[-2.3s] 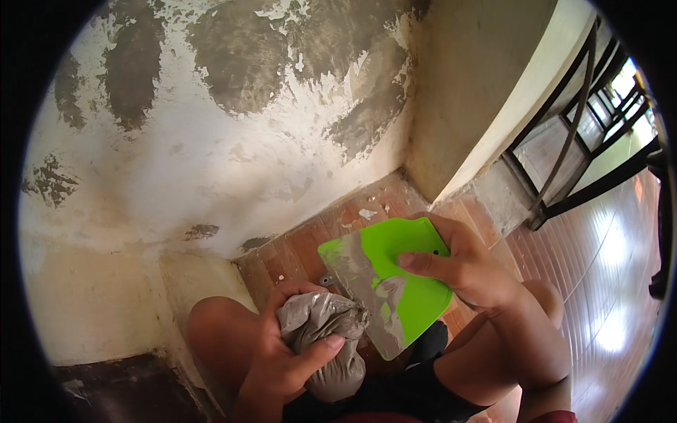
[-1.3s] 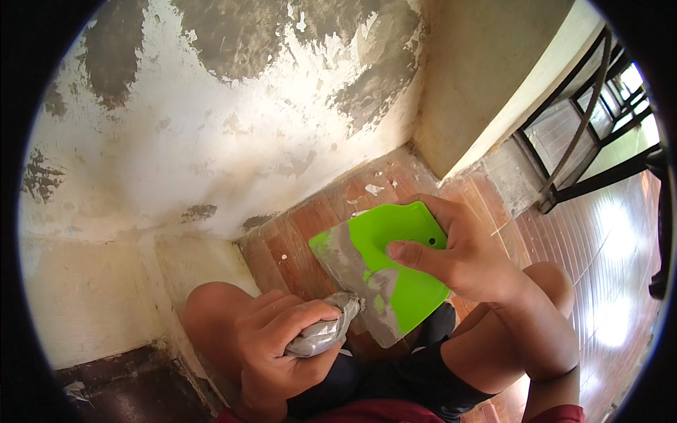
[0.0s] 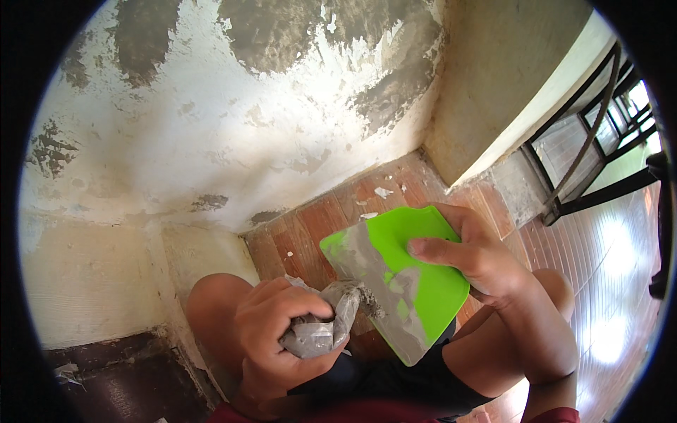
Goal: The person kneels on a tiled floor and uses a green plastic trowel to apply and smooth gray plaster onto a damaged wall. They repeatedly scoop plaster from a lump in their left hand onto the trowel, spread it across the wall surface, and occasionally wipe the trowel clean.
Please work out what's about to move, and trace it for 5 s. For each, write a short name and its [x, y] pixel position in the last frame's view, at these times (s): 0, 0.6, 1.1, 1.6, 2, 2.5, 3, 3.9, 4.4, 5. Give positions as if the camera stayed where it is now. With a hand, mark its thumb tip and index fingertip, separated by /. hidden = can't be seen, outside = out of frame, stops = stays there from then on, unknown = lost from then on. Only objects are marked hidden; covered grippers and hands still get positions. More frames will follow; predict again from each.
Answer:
green plastic trowel: [398, 276] [399, 277] [405, 281] [425, 255] [341, 147] hidden hidden hidden hidden hidden
plastic bag of gray plaster: [319, 323] [314, 320] [300, 315] [290, 315] [234, 337] [242, 259] [249, 240] [250, 253] [261, 241] [264, 241]
left hand: [343, 327]/[328, 304] [322, 330]/[324, 282] [309, 316]/[306, 276] [264, 289]/[260, 265] [204, 313]/[225, 306] [207, 221]/[206, 218] [229, 217]/[224, 206] [221, 218]/[222, 213] [232, 211]/[237, 205] [234, 209]/[241, 205]
right hand: [411, 244]/[395, 232] [410, 247]/[396, 234] [416, 247]/[396, 234] [438, 222]/[407, 202] [393, 142]/[365, 97] unknown

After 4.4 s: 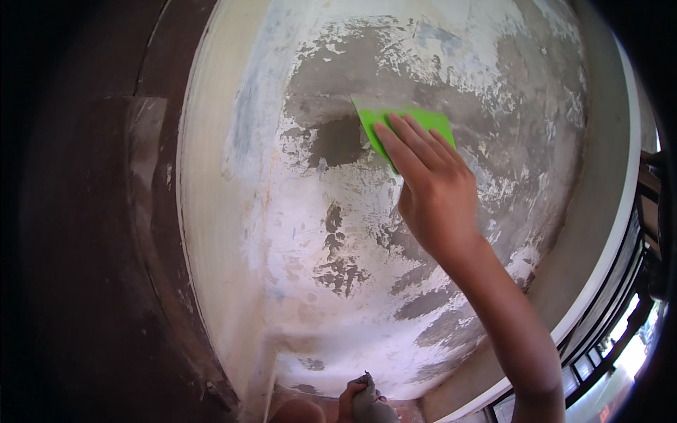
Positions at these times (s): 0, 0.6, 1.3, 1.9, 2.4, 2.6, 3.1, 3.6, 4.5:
green plastic trowel: [402, 131] [325, 223] [341, 195] [350, 173] [382, 101] [334, 159] [366, 106] [389, 268] [403, 404]
plastic bag of gray plaster: [369, 404] [368, 405] [366, 406] [367, 406] [366, 408] [364, 405] [364, 407] [360, 406] outside
left hand: [360, 384]/[368, 383] [359, 383]/[366, 384] [358, 383]/[365, 385] [358, 385]/[364, 387] [356, 385]/[361, 387] [354, 384]/[359, 386] [355, 384]/[360, 387] [349, 377]/[354, 379] outside
right hand: [413, 163]/[377, 127] [308, 258]/[293, 230] [332, 238]/[313, 210] [331, 207]/[316, 174] [359, 127]/[349, 98] [318, 203]/[301, 176] [340, 154]/[333, 125] [402, 309]/[381, 284] [420, 410]/[410, 399]

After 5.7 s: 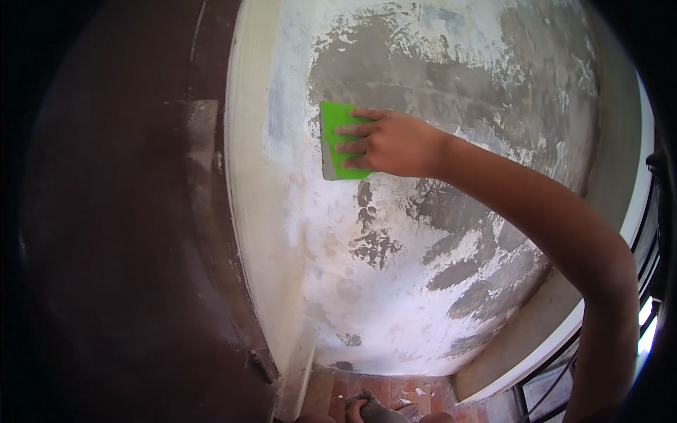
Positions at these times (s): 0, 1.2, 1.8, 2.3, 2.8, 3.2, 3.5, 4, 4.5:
green plastic trowel: [345, 141] [336, 150] [441, 194] [341, 138] [446, 186] [471, 403] [468, 407] [436, 239] [342, 136]
plastic bag of gray plaster: [379, 411] hidden [378, 415] [372, 409] outside [376, 422] [373, 416] [375, 417] outside
right hand: [367, 160]/[349, 162] [364, 174]/[339, 163] [447, 222]/[432, 198] [365, 163]/[344, 154] [467, 209]/[442, 195] [467, 413]/[465, 413] [474, 422]/[475, 421] [459, 275]/[442, 264] [364, 176]/[346, 167]

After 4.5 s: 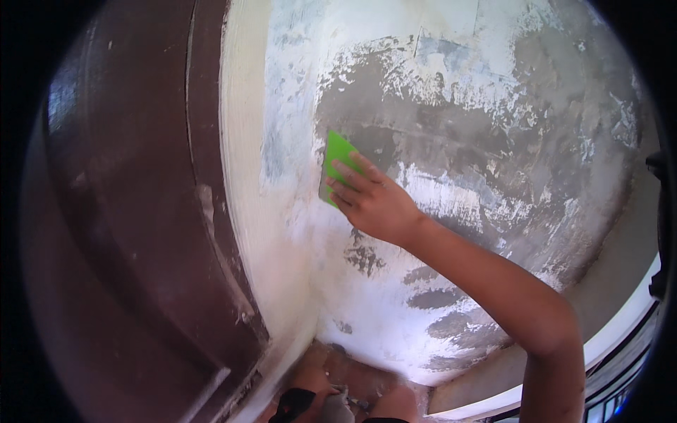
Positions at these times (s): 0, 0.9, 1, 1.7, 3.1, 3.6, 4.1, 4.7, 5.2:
green plastic trowel: [340, 167] [427, 187] [430, 189] [355, 164] [373, 171] [431, 214] [335, 161] [434, 202] [339, 144]
right hand: [353, 203]/[340, 194] [435, 220]/[419, 198] [440, 231]/[426, 208] [371, 197]/[354, 181] [389, 207]/[371, 188] [439, 249]/[428, 232] [350, 190]/[334, 176] [443, 240]/[428, 221] [345, 201]/[346, 196]

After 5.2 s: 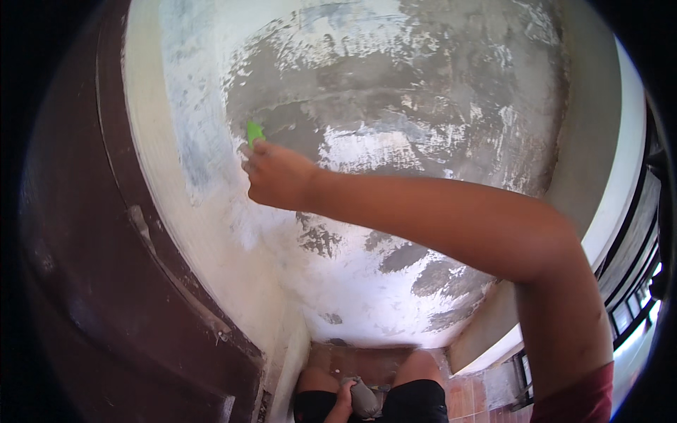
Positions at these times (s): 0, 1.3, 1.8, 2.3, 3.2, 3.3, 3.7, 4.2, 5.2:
green plastic trowel: [255, 135] [265, 131] [292, 168] [311, 214] [296, 135] [305, 144] [309, 209] [283, 103] [267, 121]
right hand: [277, 187]/[277, 183] [278, 162]/[257, 150] [312, 194]/[293, 177] [333, 235]/[321, 219] [314, 162]/[284, 155] [323, 173]/[296, 165] [327, 236]/[301, 230] [325, 121]/[285, 105] [305, 133]/[257, 128]

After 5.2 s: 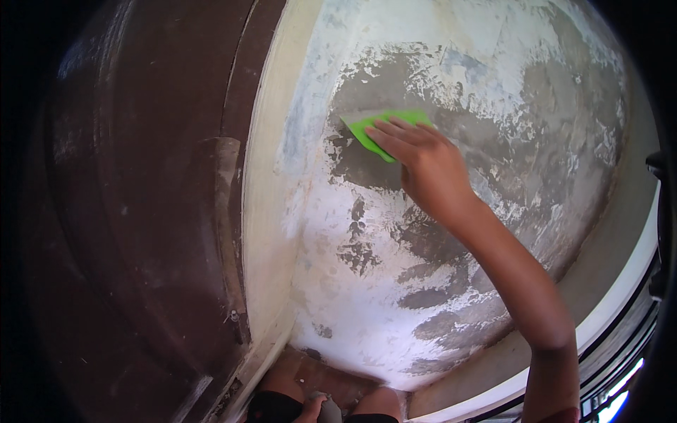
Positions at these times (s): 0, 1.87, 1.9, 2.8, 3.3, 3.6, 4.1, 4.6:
green plastic trowel: [383, 130] [384, 170] [391, 156] [399, 158] [402, 207] [377, 223] [373, 136] [343, 219]
right hand: [410, 159]/[373, 131] [381, 218]/[356, 198] [392, 196]/[367, 174] [401, 205]/[369, 184] [399, 245]/[379, 224] [374, 267]/[347, 248] [366, 170]/[346, 148] [357, 242]/[328, 229]

